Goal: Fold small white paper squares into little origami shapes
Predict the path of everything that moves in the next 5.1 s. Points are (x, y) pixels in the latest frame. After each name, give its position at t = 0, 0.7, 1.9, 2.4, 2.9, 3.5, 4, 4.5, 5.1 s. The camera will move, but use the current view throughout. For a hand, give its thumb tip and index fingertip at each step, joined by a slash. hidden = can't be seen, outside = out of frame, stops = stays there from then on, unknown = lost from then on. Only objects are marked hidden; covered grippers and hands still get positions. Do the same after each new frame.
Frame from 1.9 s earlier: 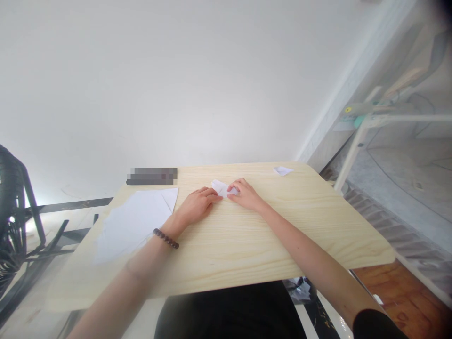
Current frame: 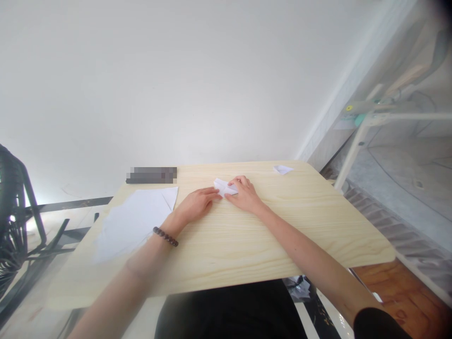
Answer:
left hand: (210, 201)/(223, 199) (210, 201)/(223, 199) (211, 201)/(223, 200) (214, 200)/(225, 198) (215, 197)/(223, 197) (217, 201)/(225, 196) stops
right hand: (228, 195)/(229, 185) (228, 195)/(229, 185) (232, 193)/(230, 185) (232, 192)/(229, 185) (236, 187)/(232, 184) (237, 188)/(231, 186) (235, 188)/(232, 185) stops

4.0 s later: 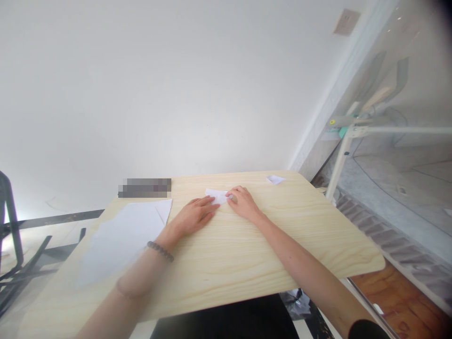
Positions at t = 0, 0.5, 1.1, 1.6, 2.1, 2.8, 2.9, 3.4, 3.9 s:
small folded white paper: (219, 197) (218, 197) (218, 198) (218, 198) (218, 200) (217, 207) (217, 206) stops
left hand: (213, 215)/(220, 207) (214, 215)/(221, 210) (213, 214)/(220, 210) (212, 215)/(221, 211) (213, 212)/(219, 211) (209, 208)/(211, 198) (209, 208)/(211, 199) (209, 209)/(212, 199) (209, 205)/(211, 196)

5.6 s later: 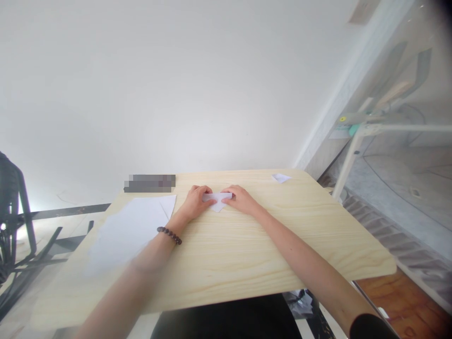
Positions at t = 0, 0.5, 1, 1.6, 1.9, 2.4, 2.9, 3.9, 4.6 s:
left hand: (215, 201)/(213, 195) (215, 199)/(215, 197) (210, 199)/(215, 198) (204, 202)/(211, 203) (207, 203)/(211, 205) (210, 201)/(217, 199) (210, 201)/(218, 200) (211, 201)/(216, 200) (216, 206)/(218, 184)
right hand: (224, 200)/(222, 194) (226, 198)/(221, 195) (227, 198)/(220, 196) (230, 200)/(221, 200) (230, 201)/(224, 202) (226, 200)/(223, 200) (227, 200)/(220, 201) (239, 196)/(235, 201) (229, 201)/(229, 197)

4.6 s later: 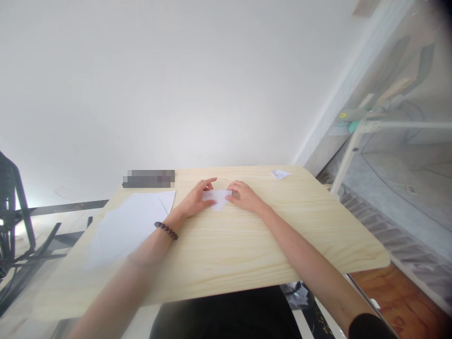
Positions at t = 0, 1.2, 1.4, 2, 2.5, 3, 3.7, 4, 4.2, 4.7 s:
left hand: (214, 202)/(217, 180) (215, 194)/(211, 178) (215, 194)/(211, 179) (210, 194)/(210, 182) (215, 195)/(214, 194) (214, 191)/(212, 191) (213, 190)/(212, 190) (213, 191)/(211, 190) (213, 191)/(210, 192) (211, 190)/(213, 189)
right hand: (228, 198)/(227, 194) (226, 194)/(233, 199) (228, 190)/(233, 197) (232, 187)/(237, 197) (229, 190)/(233, 199) (229, 192)/(230, 199) (236, 196)/(231, 204) (234, 195)/(236, 203) (232, 195)/(235, 201) (234, 187)/(236, 193)

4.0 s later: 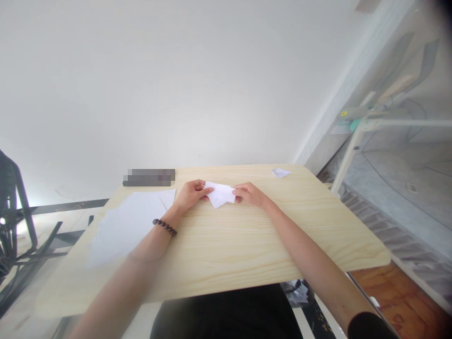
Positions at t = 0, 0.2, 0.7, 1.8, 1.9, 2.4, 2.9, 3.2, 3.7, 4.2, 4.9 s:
right hand: (234, 193)/(236, 202) (233, 193)/(235, 199) (234, 185)/(236, 192) (233, 190)/(231, 188) (233, 189)/(232, 187) (234, 194)/(230, 191) (232, 190)/(229, 192) (232, 189)/(229, 191) (230, 194)/(226, 195) (229, 191)/(229, 194) (229, 191)/(226, 190)

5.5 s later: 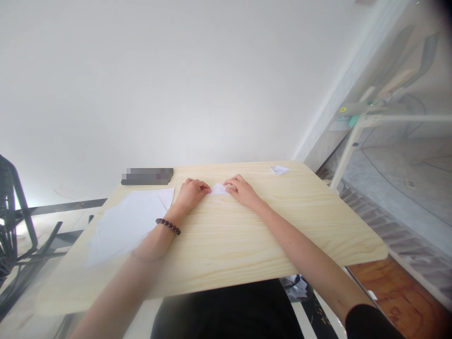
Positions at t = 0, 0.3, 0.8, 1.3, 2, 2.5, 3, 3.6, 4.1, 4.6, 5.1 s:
left hand: (209, 190)/(210, 191) (210, 190)/(211, 186) (207, 194)/(224, 195) (208, 193)/(223, 196) (209, 192)/(215, 196) (210, 193)/(215, 196) (209, 193)/(215, 196) (209, 193)/(215, 196) (214, 194)/(217, 191) stops
right hand: (228, 190)/(224, 186) (229, 190)/(226, 188) (228, 190)/(226, 189) (228, 190)/(226, 189) (228, 189)/(227, 188) (225, 193)/(226, 184) (235, 192)/(227, 183) (240, 190)/(229, 185) (229, 196)/(224, 191) (228, 192)/(223, 191) (225, 191)/(223, 191)

